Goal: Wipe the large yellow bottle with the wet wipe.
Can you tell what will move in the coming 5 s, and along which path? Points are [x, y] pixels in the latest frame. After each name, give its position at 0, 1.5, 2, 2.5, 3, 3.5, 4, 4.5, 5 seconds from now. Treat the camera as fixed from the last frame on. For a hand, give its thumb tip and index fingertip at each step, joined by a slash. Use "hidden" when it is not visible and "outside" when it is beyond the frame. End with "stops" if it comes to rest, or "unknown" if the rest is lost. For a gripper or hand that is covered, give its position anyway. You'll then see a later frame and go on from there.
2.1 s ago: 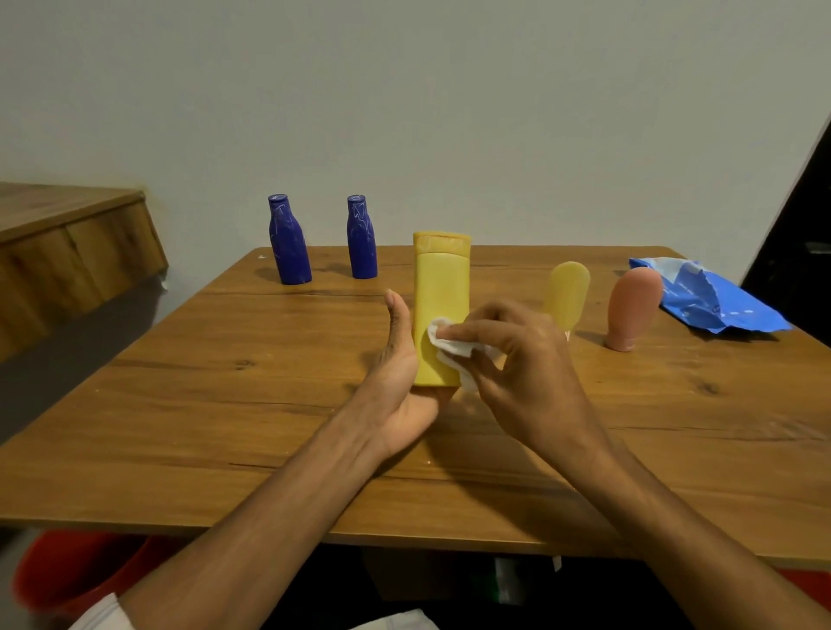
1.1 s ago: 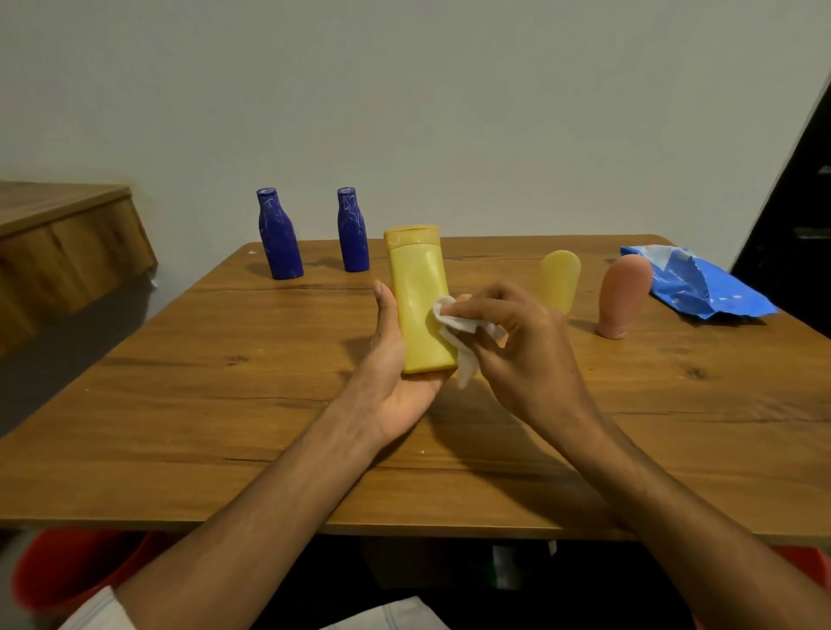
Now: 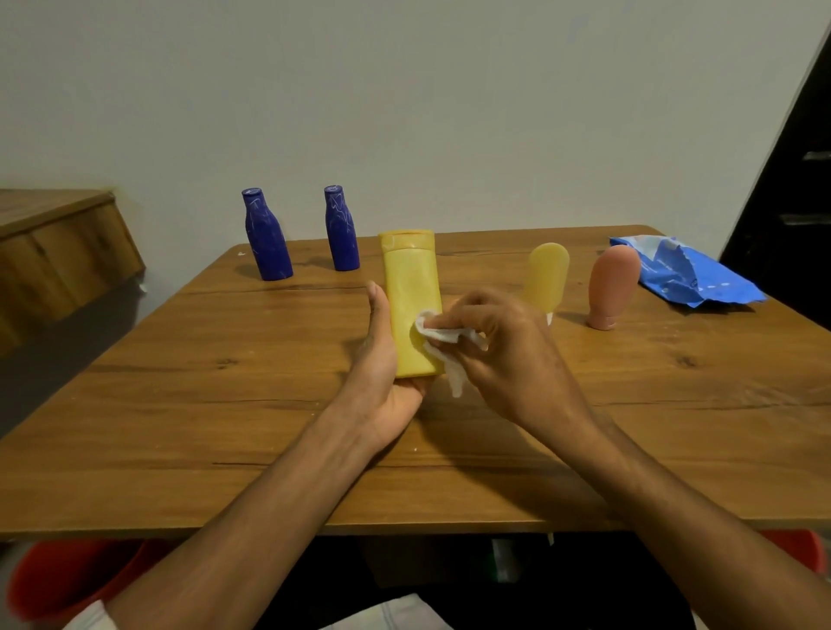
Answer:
large yellow bottle: [413, 303] [452, 316] [462, 326] [462, 326] [460, 320] [450, 314] [442, 310] [453, 315] [465, 324]
white wet wipe: [444, 340] [470, 285] [467, 274] [462, 272] [486, 263] [489, 265] [482, 271] [489, 263] [472, 259]
left hand: [376, 281]/[428, 300] [425, 292]/[474, 315] [445, 301]/[488, 331] [446, 300]/[487, 332] [435, 295]/[485, 319] [418, 287]/[479, 310] [406, 283]/[476, 304] [424, 288]/[485, 313] [448, 305]/[489, 330]
right hand: [431, 342]/[425, 317] [470, 286]/[463, 257] [472, 278]/[460, 252] [465, 288]/[456, 259] [486, 265]/[480, 237] [485, 260]/[483, 227] [478, 260]/[476, 235] [483, 257]/[482, 227] [475, 265]/[468, 226]

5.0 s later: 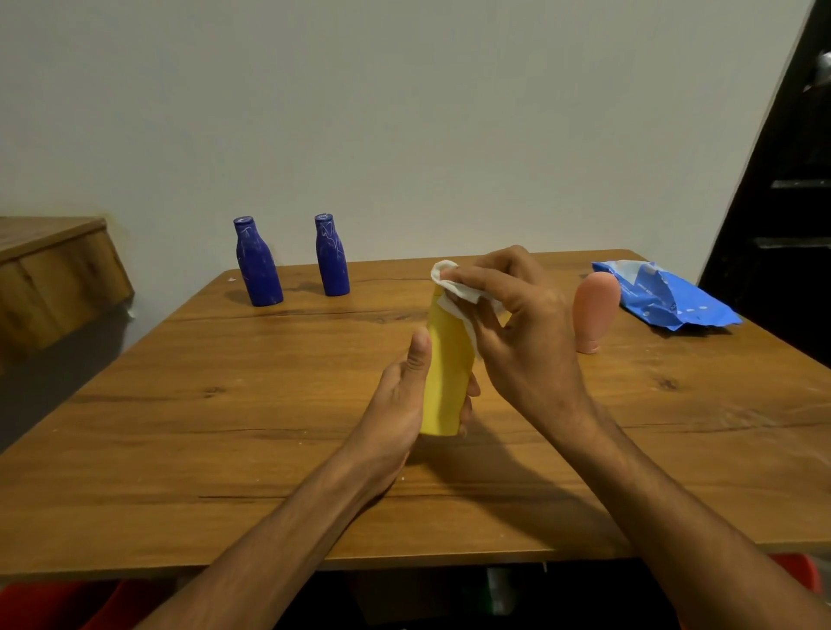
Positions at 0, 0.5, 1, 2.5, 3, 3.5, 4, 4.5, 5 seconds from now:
large yellow bottle: [449, 352] [441, 345] [438, 345] [432, 350] [436, 348] [404, 334] [430, 346] [424, 342] [414, 333]
white wet wipe: [454, 290] [470, 287] [474, 289] [424, 338] [449, 318] [417, 375] [440, 337] [431, 351] [416, 369]
left hand: [432, 335]/[474, 357] [416, 323]/[467, 343] [404, 318]/[469, 344] [399, 323]/[445, 335] [400, 322]/[451, 336] [372, 314]/[422, 334] [398, 324]/[439, 334] [389, 319]/[434, 330] [375, 313]/[427, 340]
right hand: [457, 295]/[450, 259] [468, 290]/[461, 257] [467, 276]/[467, 249] [421, 347]/[410, 321] [443, 320]/[439, 289] [411, 379]/[398, 354] [428, 340]/[426, 311] [422, 358]/[416, 330] [403, 375]/[397, 349]

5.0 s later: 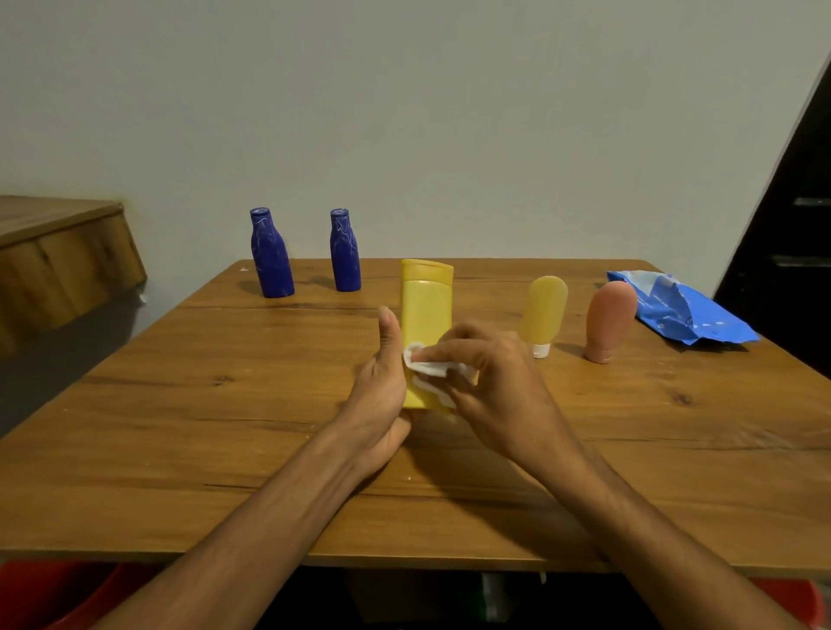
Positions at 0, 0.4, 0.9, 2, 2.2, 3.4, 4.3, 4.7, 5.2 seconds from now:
white wet wipe: [428, 369] [433, 370] [453, 349] [452, 355] [444, 365] [432, 369] [439, 349] [435, 373] [445, 360]
left hand: [389, 310]/[439, 340] [371, 303]/[433, 332] [355, 299]/[415, 310] [373, 305]/[445, 319] [372, 304]/[449, 322] [382, 307]/[445, 320] [404, 317]/[455, 331] [388, 310]/[454, 327] [386, 310]/[444, 324]
right hand: [416, 374]/[410, 348] [420, 368]/[410, 345] [439, 343]/[437, 319] [435, 348]/[431, 324] [427, 361]/[419, 338] [417, 368]/[409, 343] [426, 356]/[422, 326] [418, 375]/[412, 345] [432, 359]/[426, 333]

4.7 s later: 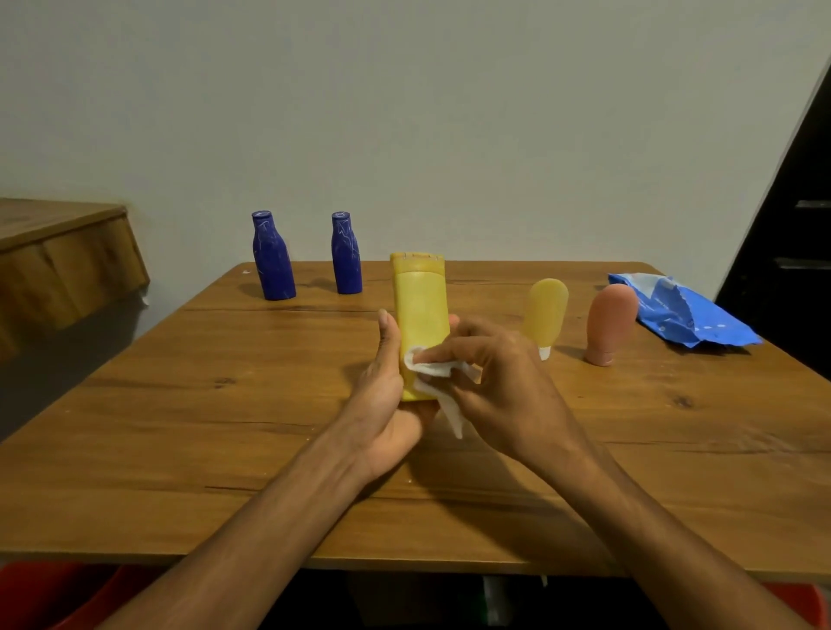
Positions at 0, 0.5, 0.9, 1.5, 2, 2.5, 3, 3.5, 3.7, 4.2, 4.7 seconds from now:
large yellow bottle: [422, 326] [421, 327] [436, 335] [445, 338] [448, 340] [422, 331] [423, 330] [425, 330] [409, 322] [423, 330] [434, 335]
white wet wipe: [435, 375] [445, 363] [461, 341] [462, 332] [448, 339] [424, 386] [426, 375] [428, 359] [423, 379] [444, 355] [454, 345]
left hand: [389, 312]/[454, 330] [386, 313]/[444, 326] [405, 318]/[445, 331] [415, 323]/[460, 335] [413, 325]/[464, 342] [378, 316]/[445, 343] [384, 316]/[445, 341] [388, 317]/[443, 335] [373, 309]/[440, 324] [389, 312]/[438, 330] [402, 316]/[443, 331]
right hand: [418, 377]/[412, 347] [432, 361]/[426, 335] [450, 335]/[450, 306] [450, 334]/[450, 305] [439, 340]/[434, 310] [411, 390]/[402, 362] [411, 378]/[404, 351] [416, 362]/[414, 336] [410, 379]/[406, 352] [429, 357]/[428, 332] [444, 342]/[444, 317]

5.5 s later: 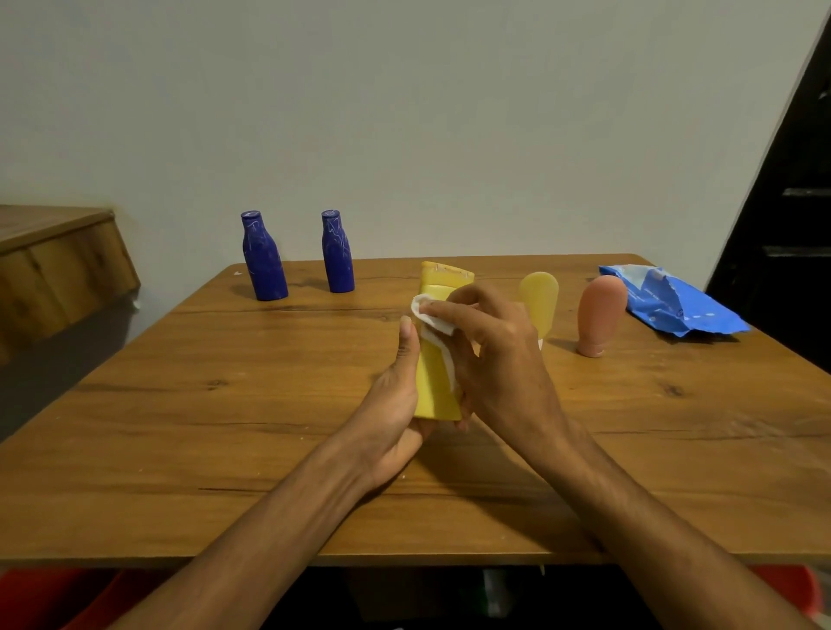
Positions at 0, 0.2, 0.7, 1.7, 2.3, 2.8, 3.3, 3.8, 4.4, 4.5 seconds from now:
large yellow bottle: [440, 342] [443, 342] [442, 338] [451, 347] [456, 351] [453, 351] [451, 344] [446, 339] [440, 339] [437, 337]
white wet wipe: [432, 321] [438, 314] [443, 307] [466, 290] [454, 286] [447, 297] [456, 291] [478, 288] [485, 284] [479, 289]
left hand: [413, 323]/[462, 335] [415, 323]/[465, 337] [414, 320]/[462, 330] [431, 323]/[483, 357] [444, 332]/[482, 377] [442, 335]/[474, 368] [436, 325]/[476, 366] [417, 317]/[479, 345] [407, 312]/[480, 345] [404, 311]/[477, 343]
right hand: [435, 332]/[425, 301] [437, 325]/[432, 294] [440, 321]/[437, 289] [465, 293]/[459, 259] [460, 310]/[455, 273] [460, 328]/[453, 285] [460, 303]/[455, 271] [477, 295]/[473, 262] [483, 283]/[483, 248] [477, 288]/[479, 256]

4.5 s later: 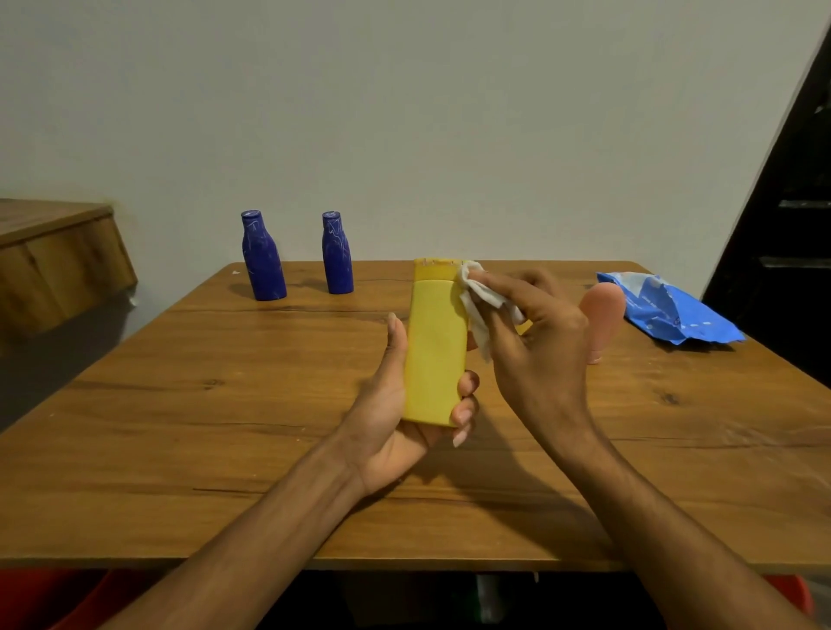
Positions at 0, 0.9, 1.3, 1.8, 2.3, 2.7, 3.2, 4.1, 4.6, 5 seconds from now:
large yellow bottle: [436, 342] [432, 339] [426, 337] [412, 329] [390, 331] [380, 329] [386, 332] [394, 333] [383, 327] [382, 326]
white wet wipe: [479, 294] [466, 312] [445, 336] [402, 361] [454, 317] [428, 342] [411, 352] [403, 364] [415, 352] [420, 351]
left hand: [404, 314]/[476, 348] [404, 316]/[457, 331] [397, 319]/[446, 332] [366, 309]/[438, 335] [366, 309]/[416, 326] [362, 302]/[412, 321] [370, 298]/[431, 327] [377, 308]/[432, 335] [366, 303]/[420, 323] [364, 305]/[416, 322]
right hand: [477, 293]/[480, 261] [463, 299]/[460, 281] [437, 338]/[433, 309] [404, 383]/[392, 350] [448, 322]/[439, 293] [424, 349]/[415, 318] [410, 357]/[412, 337] [406, 366]/[406, 353] [412, 357]/[412, 336] [415, 356]/[419, 338]

